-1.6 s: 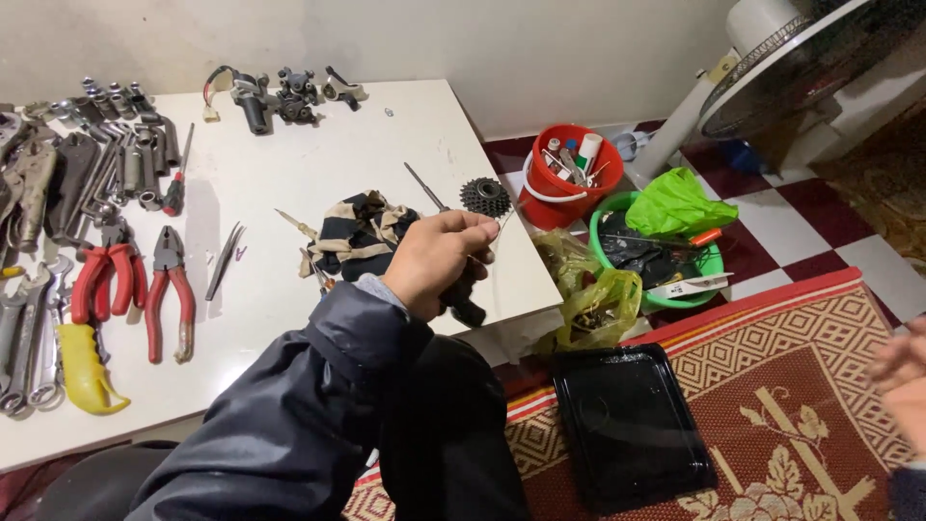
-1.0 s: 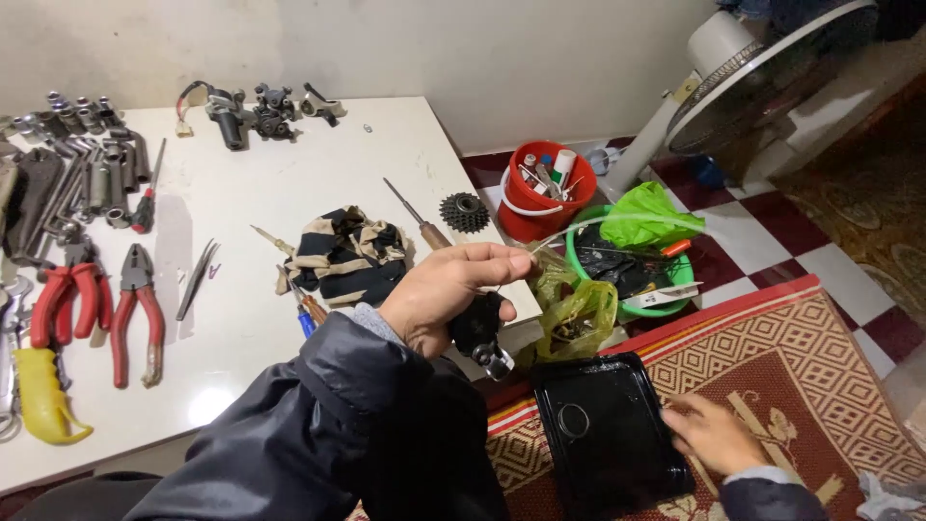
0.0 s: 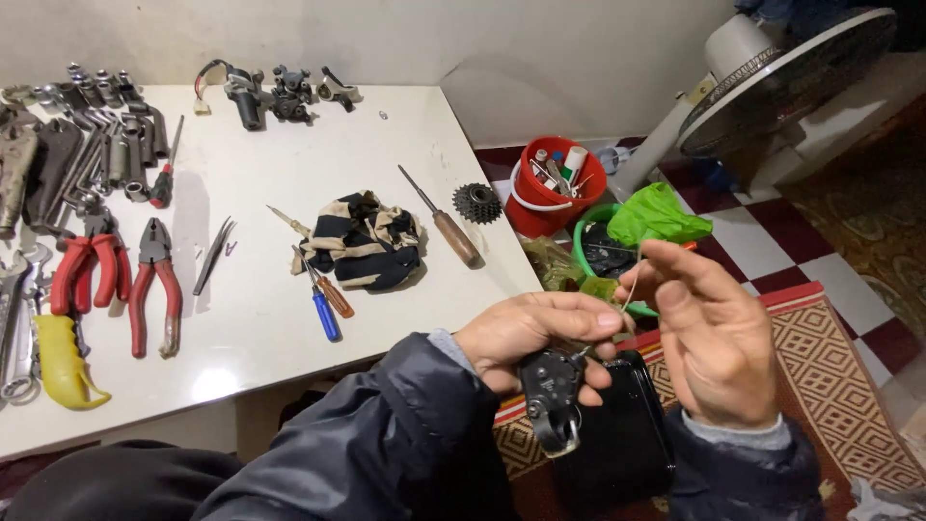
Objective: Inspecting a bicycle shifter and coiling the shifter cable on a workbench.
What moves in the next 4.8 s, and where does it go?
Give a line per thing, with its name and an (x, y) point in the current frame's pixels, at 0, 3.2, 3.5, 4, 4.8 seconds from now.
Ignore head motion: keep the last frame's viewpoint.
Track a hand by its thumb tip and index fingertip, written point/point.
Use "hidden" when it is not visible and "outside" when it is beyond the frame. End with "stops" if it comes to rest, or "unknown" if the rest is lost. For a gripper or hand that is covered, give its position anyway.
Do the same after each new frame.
black and silver bicycle shifter: (553, 394) (356, 324) (355, 335) (315, 280) (336, 233)
thin steel shifter cable: (632, 284) hidden (410, 281) (358, 274) (369, 288)
left hand: (613, 324)/(621, 325) (372, 329)/(384, 286) (368, 309)/(381, 293) (296, 245)/(337, 254) (334, 264)/(341, 187)
right hand: (666, 294)/(647, 251) (640, 239)/(639, 196) (421, 310)/(399, 260) (371, 278)/(360, 273) (387, 263)/(381, 237)

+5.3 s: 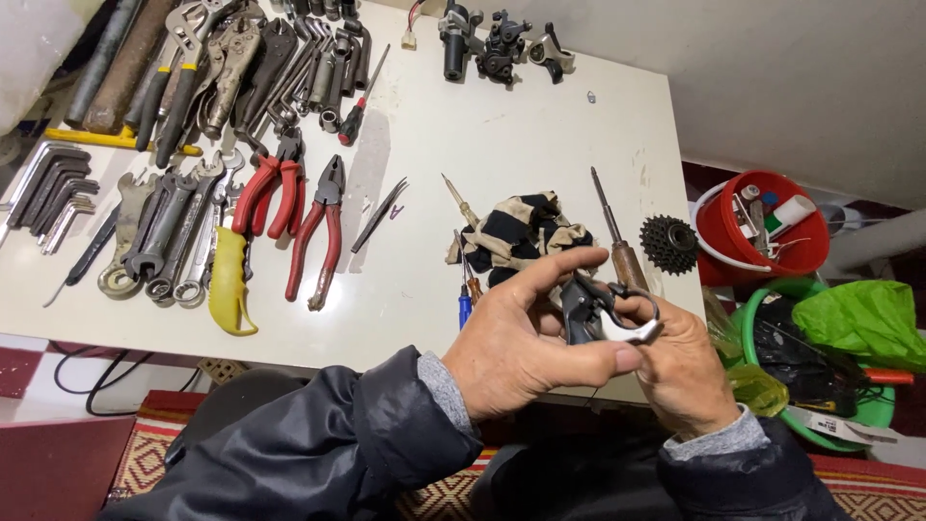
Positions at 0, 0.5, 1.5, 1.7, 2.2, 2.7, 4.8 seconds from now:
black and silver bicycle shifter: (599, 313) (588, 295) (599, 292) (589, 299) (589, 352) (579, 352) (585, 362)
thin steel shifter cable: (596, 388) (609, 366) (547, 193) (614, 200) (676, 280) (676, 305) hidden
left hand: (627, 360)/(615, 261) (611, 323)/(589, 266) (603, 273)/(607, 285) (616, 307)/(601, 280) (627, 386)/(602, 339) (614, 394)/(601, 325) (616, 419)/(600, 331)
right hand: (612, 354)/(601, 297) (607, 329)/(589, 302) (590, 346)/(567, 349) (687, 305)/(647, 274) (661, 296)/(645, 286) outside outside

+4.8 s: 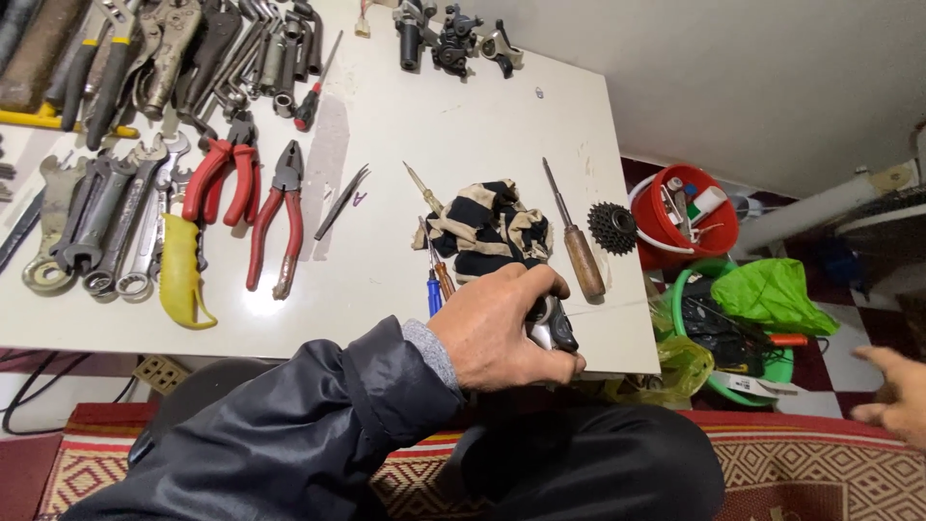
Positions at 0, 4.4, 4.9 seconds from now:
left hand: (580, 370)/(560, 297) (479, 313)/(464, 297) unknown

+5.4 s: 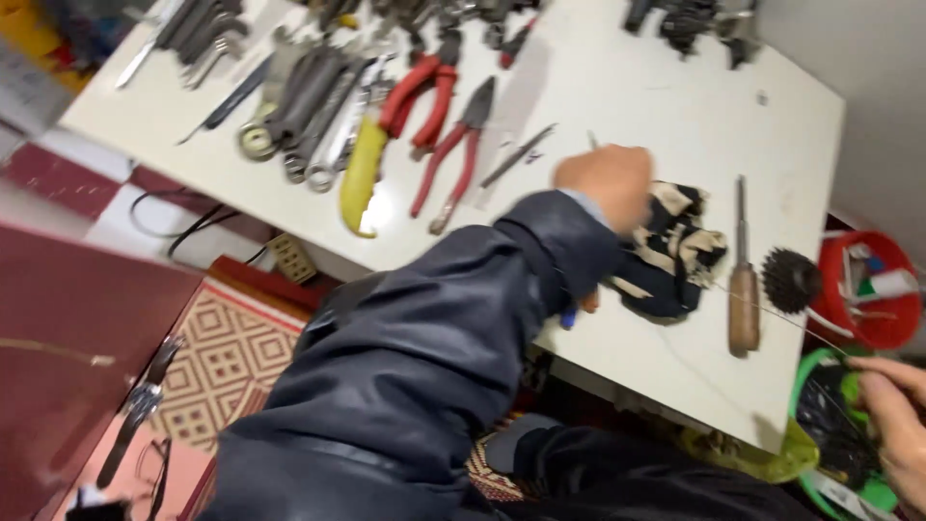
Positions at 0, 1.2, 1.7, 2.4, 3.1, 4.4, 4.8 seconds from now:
black and silver bicycle shifter: hidden (702, 236) (840, 235) stops
thin steel shifter cable: (781, 320) (787, 332) (789, 339) (844, 230) (820, 337) (825, 285) (825, 330)
left hand: (629, 203)/(632, 188) (683, 207)/(665, 198) (757, 332)/(744, 338) (830, 257)/(836, 250) (798, 337)/(799, 349) (808, 315)/(782, 315) (803, 323)/(799, 339)
right hand: (872, 379)/(851, 361) (853, 375)/(841, 361) (832, 356)/(839, 341) (823, 369)/(810, 352) (856, 343)/(862, 333) (796, 352)/(793, 346) (833, 336)/(836, 306)

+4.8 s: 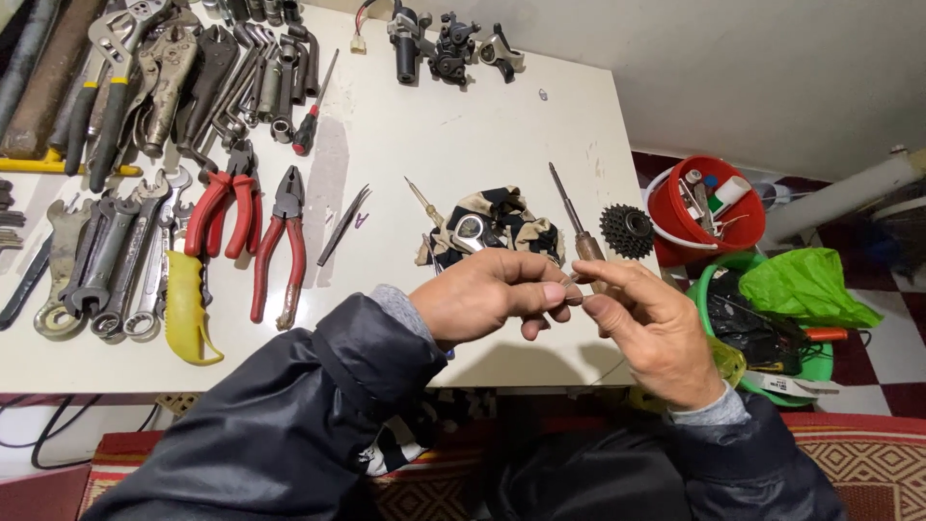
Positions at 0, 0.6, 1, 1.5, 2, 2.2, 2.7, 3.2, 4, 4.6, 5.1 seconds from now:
thin steel shifter cable: (582, 289) (589, 301) (598, 318) (588, 323) (569, 256) (573, 224) (563, 232) (577, 282) (548, 215) (559, 290) (576, 313)
left hand: (563, 291)/(574, 303) (572, 314)/(595, 309) (569, 339)/(606, 327) (578, 320)/(600, 337) (551, 271)/(577, 270) (538, 247)/(563, 244) (554, 252)/(578, 255) (567, 306)/(584, 311) (534, 230)/(560, 224) (558, 312)/(551, 334) (562, 316)/(581, 321)
right hand: (587, 292)/(579, 267) (611, 286)/(596, 271) (631, 310)/(614, 303) (606, 308)/(595, 304) (654, 284)/(649, 257) (694, 269)/(694, 251) (597, 347)/(593, 346) (593, 293)/(601, 288) (594, 308)/(587, 301) (560, 320)/(575, 279) (588, 302)/(579, 290)

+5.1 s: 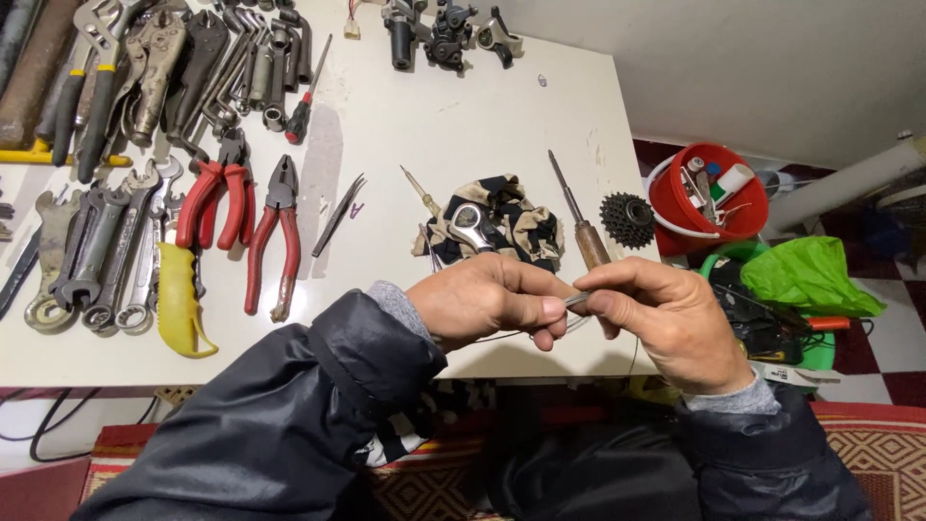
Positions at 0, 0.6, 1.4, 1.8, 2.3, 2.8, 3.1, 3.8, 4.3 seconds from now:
thin steel shifter cable: (577, 307) (583, 324) (590, 313) (588, 304) (585, 294) (575, 264) (563, 237) (562, 273) (581, 286)
left hand: (562, 310)/(582, 315) (561, 319)/(576, 322) (569, 303)/(581, 320) (565, 290)/(580, 304) (568, 296)/(589, 301) (542, 262)/(559, 267) (535, 234)/(553, 238) (555, 299)/(551, 313) (559, 299)/(580, 312)
right hand: (589, 296)/(580, 282) (595, 291)/(587, 296) (622, 283)/(604, 283) (606, 289)/(597, 272) (613, 268)/(599, 267) (678, 256)/(678, 238) (663, 279)/(663, 260) (557, 316)/(570, 314) (654, 271)/(657, 257)

